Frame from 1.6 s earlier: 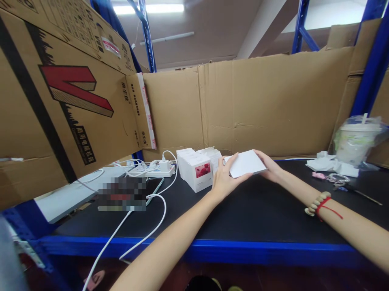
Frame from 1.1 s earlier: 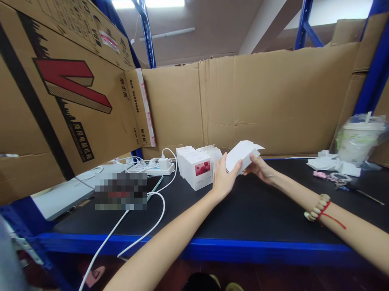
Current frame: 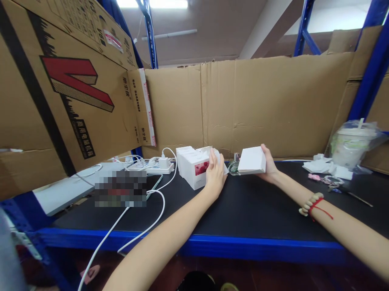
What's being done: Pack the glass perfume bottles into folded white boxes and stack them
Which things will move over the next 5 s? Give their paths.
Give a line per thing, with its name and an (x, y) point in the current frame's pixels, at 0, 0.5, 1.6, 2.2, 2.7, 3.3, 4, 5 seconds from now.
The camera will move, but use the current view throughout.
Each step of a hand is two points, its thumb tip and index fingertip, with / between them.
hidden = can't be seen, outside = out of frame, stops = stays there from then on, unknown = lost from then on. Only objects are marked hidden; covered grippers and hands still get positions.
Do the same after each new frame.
white folded cardboard insert: (252, 160) (249, 169) (254, 167) (253, 169) (255, 161) (256, 155) (254, 156) (253, 150)
white perfume box with dark green picture: (216, 158) (219, 161) (221, 162) (222, 162) (225, 160) (231, 158) (229, 161) (236, 164)
left hand: (224, 173)/(220, 155) (226, 173)/(221, 153) (223, 164)/(224, 153) (223, 164)/(224, 156) (226, 165)/(225, 158) (226, 168)/(233, 165) (229, 168)/(230, 159) (238, 172)/(236, 160)
right hand: (260, 142)/(242, 151) (247, 156)/(242, 163) (249, 159)/(248, 161) (248, 163)/(246, 162) (256, 149)/(251, 152) (273, 137)/(238, 143) (276, 137)/(238, 146) (242, 152)/(251, 147)

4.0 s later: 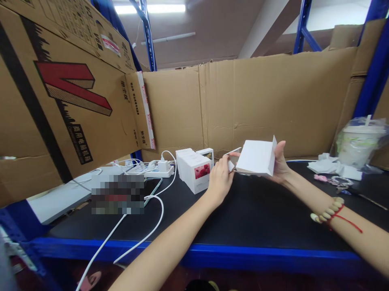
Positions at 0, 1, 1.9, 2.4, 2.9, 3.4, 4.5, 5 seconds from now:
white perfume box with dark green picture: (230, 164) (238, 167) (234, 170) stops
left hand: (230, 170)/(231, 160) (240, 174)/(237, 162) (227, 164)/(227, 157) (228, 162)/(225, 151) (228, 165)/(228, 157) (226, 166)/(228, 163) (233, 176)/(224, 159) (233, 187)/(224, 158)
right hand: (279, 137)/(239, 147) (244, 154)/(252, 148) (233, 170)/(233, 158) (233, 172)/(233, 156) (232, 173)/(233, 153) (232, 174)/(233, 155) (252, 159)/(251, 149) (244, 170)/(243, 153)

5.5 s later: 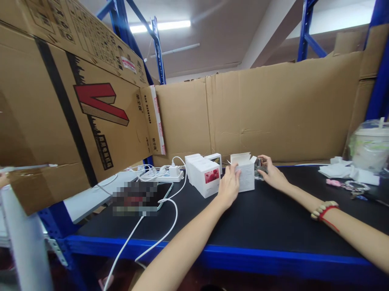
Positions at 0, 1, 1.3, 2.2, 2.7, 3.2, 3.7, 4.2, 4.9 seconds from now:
round glass perfume bottle: (260, 171) (248, 161) (245, 165) hidden hidden hidden hidden hidden hidden
left hand: (238, 171)/(238, 165) (244, 174)/(239, 161) (244, 173)/(239, 162) (241, 172)/(240, 161) (238, 170)/(238, 161) (237, 171)/(245, 165) (242, 172)/(249, 169) (242, 173)/(243, 167) (245, 174)/(245, 167)
right hand: (258, 168)/(256, 157) (250, 164)/(247, 149) (247, 165)/(242, 159) (252, 161)/(246, 162) (249, 165)/(244, 167) (258, 158)/(254, 167) (252, 155)/(249, 151) (249, 164)/(246, 163) (250, 165)/(243, 164)

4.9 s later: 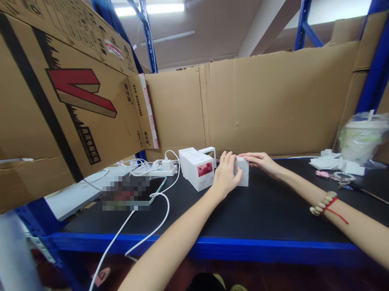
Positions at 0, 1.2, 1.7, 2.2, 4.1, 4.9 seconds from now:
white perfume box with dark green picture: (241, 171) (240, 171) (239, 172) (239, 170) (215, 159) (215, 159)
left hand: (238, 167)/(238, 160) (232, 162)/(234, 158) (230, 164)/(232, 156) (235, 165)/(227, 155) (232, 177)/(231, 176) (230, 180)/(229, 176)
right hand: (243, 158)/(236, 157) (245, 155)/(237, 158) (241, 167)/(235, 154) (241, 181)/(238, 175) (226, 175)/(223, 176) (230, 178)/(227, 180)

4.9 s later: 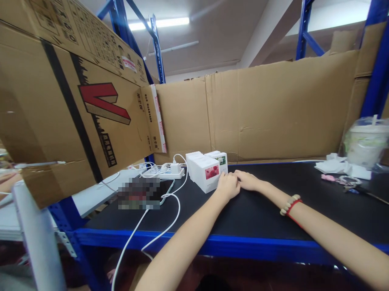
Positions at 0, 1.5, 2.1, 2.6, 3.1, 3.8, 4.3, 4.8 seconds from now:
left hand: (236, 182)/(235, 179) (233, 180)/(228, 173) (232, 180)/(231, 175) (232, 179)/(230, 176) (221, 172)/(222, 159) (222, 171)/(228, 156) (226, 171)/(229, 161) (222, 173)/(225, 160)

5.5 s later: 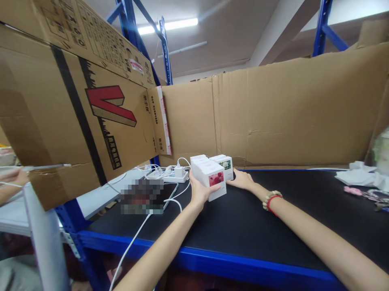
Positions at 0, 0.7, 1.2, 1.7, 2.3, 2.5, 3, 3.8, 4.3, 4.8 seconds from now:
white perfume box with red picture: (215, 184) (213, 183) (211, 183) (238, 190) (245, 178) (244, 177) (247, 179) (244, 179) (249, 186) (247, 191)
right hand: (224, 182)/(228, 172) (220, 181)/(224, 174) (226, 178)/(230, 165) (234, 173)/(231, 178) (249, 173)/(250, 170) (253, 175)/(252, 171) (253, 179)/(241, 172) (250, 175)/(249, 180) (246, 188)/(245, 186) (245, 190)/(244, 187)

